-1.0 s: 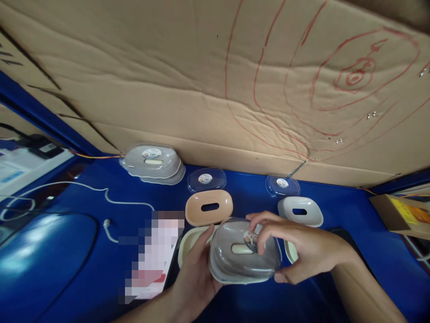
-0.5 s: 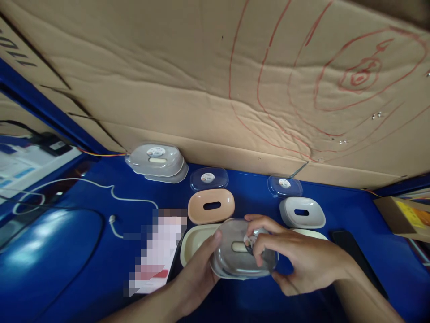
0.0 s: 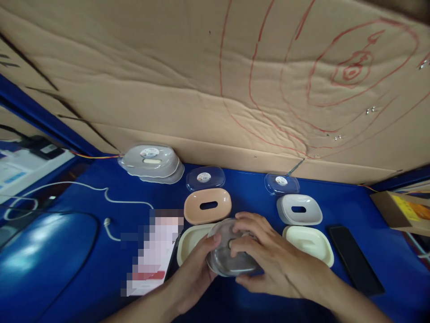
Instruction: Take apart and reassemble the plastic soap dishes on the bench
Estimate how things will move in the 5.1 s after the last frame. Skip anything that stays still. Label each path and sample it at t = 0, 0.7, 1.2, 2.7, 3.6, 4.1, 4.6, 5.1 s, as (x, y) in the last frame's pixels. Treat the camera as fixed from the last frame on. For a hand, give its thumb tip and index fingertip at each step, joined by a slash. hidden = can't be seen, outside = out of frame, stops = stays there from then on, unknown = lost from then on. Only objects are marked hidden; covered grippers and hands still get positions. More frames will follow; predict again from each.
clear soap dish lid with sticker: (234, 246) (228, 244) (231, 244) (250, 204) (247, 182) stops
gray slotted soap dish insert: (232, 249) (227, 247) (230, 248) (250, 207) (247, 185) stops
left hand: (221, 231)/(233, 229) (215, 219)/(234, 223) (215, 221)/(237, 223) (237, 253)/(251, 262) (237, 255)/(245, 263) stops
right hand: (242, 277)/(231, 255) (222, 280)/(215, 235) (226, 281)/(218, 232) (255, 220)/(244, 194) (258, 197)/(252, 178) (258, 195)/(243, 185) (257, 194)/(244, 186) (262, 196)/(251, 183)

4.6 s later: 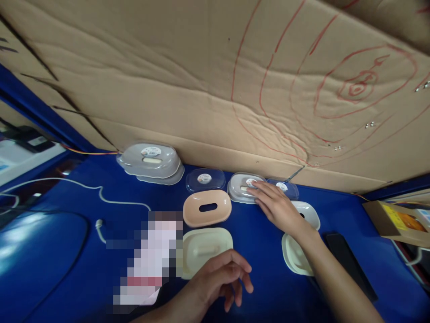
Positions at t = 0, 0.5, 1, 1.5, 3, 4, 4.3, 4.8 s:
clear soap dish lid with sticker: (285, 189) (285, 189) (285, 189) (285, 189) (285, 192) (263, 255) (257, 254) (287, 213)
gray slotted soap dish insert: (308, 215) (308, 215) (308, 215) (308, 215) (275, 267) (267, 260) (259, 259) (287, 216)
cream soap dish base: (297, 255) (297, 255) (302, 255) hidden (260, 258) hidden hidden hidden
left hand: (242, 268)/(247, 273) (242, 264)/(245, 270) (250, 281)/(258, 282) unknown
right hand: (259, 199)/(246, 191) (265, 202)/(254, 188) (291, 272)/(282, 273) (292, 239)/(285, 223) (278, 213)/(279, 197) (257, 293)/(259, 243) (252, 280)/(254, 239) (286, 230)/(286, 204)

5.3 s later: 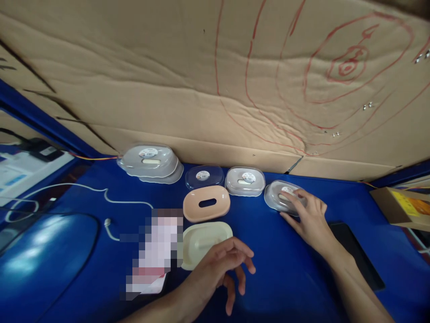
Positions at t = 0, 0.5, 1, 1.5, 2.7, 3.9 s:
clear soap dish lid with sticker: (284, 196) (285, 181) stops
gray slotted soap dish insert: (284, 198) (284, 184) stops
clear soap dish lid with sticker: (204, 177) (204, 177) (204, 177) (204, 177) (204, 177) (217, 218)
peach slotted soap dish insert: (206, 204) (206, 204) (206, 204) (208, 202) (244, 244) (258, 286)
cream soap dish base: (205, 244) (205, 244) (207, 245) (240, 235) (246, 246) (256, 297)
left hand: (249, 250)/(252, 260) (253, 261)/(255, 268) (230, 238)/(237, 230) (204, 222)/(209, 212) (219, 232)/(240, 227) (245, 274)/(261, 278)
right hand: (285, 210)/(283, 195) (287, 207)/(278, 197) (252, 262)/(238, 256) (249, 266)/(245, 254) (256, 278)/(248, 260) (227, 240)/(218, 222)

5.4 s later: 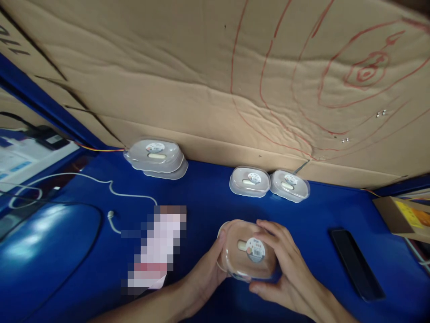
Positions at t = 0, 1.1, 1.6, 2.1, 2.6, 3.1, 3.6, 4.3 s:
clear soap dish lid with sticker: (250, 180) (250, 180) (250, 180) (250, 180) (250, 180) (250, 180) (250, 180) (235, 206)
gray slotted soap dish insert: (250, 182) (250, 182) (250, 182) (250, 182) (250, 182) (250, 182) (250, 182) (234, 209)
clear soap dish lid with sticker: (249, 249) (249, 249) (272, 219) (298, 206) (316, 197) (309, 191) (304, 190) (308, 191)
peach slotted soap dish insert: (248, 251) (247, 250) (271, 221) (297, 207) (315, 198) (309, 193) (304, 192) (307, 193)
left hand: (224, 226)/(249, 228) (248, 261)/(257, 233) (238, 239)/(238, 216) (241, 250)/(249, 235) (244, 250)/(252, 247) (245, 251)/(251, 252) (245, 254)/(249, 257) (234, 243)/(243, 237)
right hand: (249, 287)/(254, 237) (260, 263)/(251, 239) (276, 237)/(276, 207) unknown

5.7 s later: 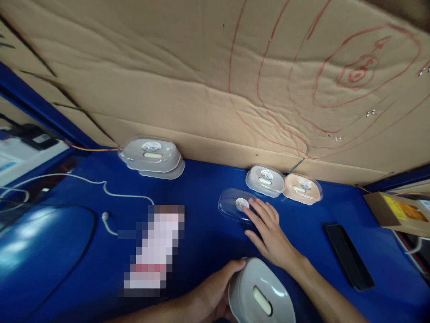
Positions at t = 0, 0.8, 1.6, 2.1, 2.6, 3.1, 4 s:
clear soap dish lid with sticker: (237, 205) (240, 187) stops
gray slotted soap dish insert: (262, 296) (249, 248) (247, 234) (248, 229) (237, 224) (230, 220) (228, 210)
cream soap dish base: (262, 302) (250, 248) (263, 292) (262, 290) (238, 286) (237, 273) (235, 251)
left hand: (247, 256)/(262, 280) (228, 230)/(250, 237) (263, 316)/(262, 261) outside/(260, 267) (233, 313)/(215, 250) unknown
right hand: (248, 232)/(243, 210) (248, 280)/(242, 232) (247, 257)/(243, 232) (255, 253)/(249, 235) (240, 252)/(238, 232) (251, 226)/(245, 211) (261, 201)/(262, 178)

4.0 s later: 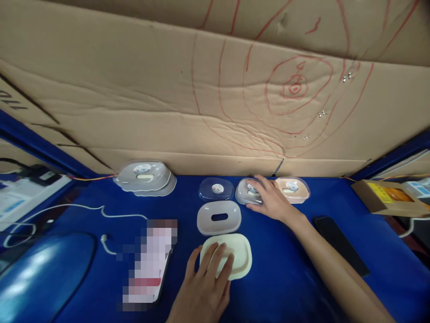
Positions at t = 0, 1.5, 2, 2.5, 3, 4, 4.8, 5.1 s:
cream soap dish base: (227, 256) (217, 247) stops
gray slotted soap dish insert: (252, 193) (241, 253) (265, 220) (257, 213) stops
cream soap dish base: hidden (239, 246) (251, 269) (249, 271) (245, 256) (261, 242) stops
clear soap dish lid with sticker: (293, 188) (293, 188) (293, 188) (293, 188) (293, 188) (293, 188) (290, 189) (250, 270)
peach slotted soap dish insert: (292, 190) (292, 190) (292, 190) (292, 190) (292, 190) (292, 190) (289, 191) (249, 272)
left hand: (224, 275)/(237, 257) (219, 232)/(248, 235) (233, 250)/(264, 259) (248, 265)/(268, 265) (238, 254)/(253, 247) (250, 305)/(265, 290) (251, 304)/(265, 288) (218, 243)/(258, 248)
right hand: (249, 204)/(247, 182) (244, 295)/(230, 238) (268, 240)/(263, 214) (261, 228)/(248, 218) (273, 302)/(242, 257) (279, 278)/(255, 253) (288, 200)/(287, 177) (260, 302)/(234, 237)

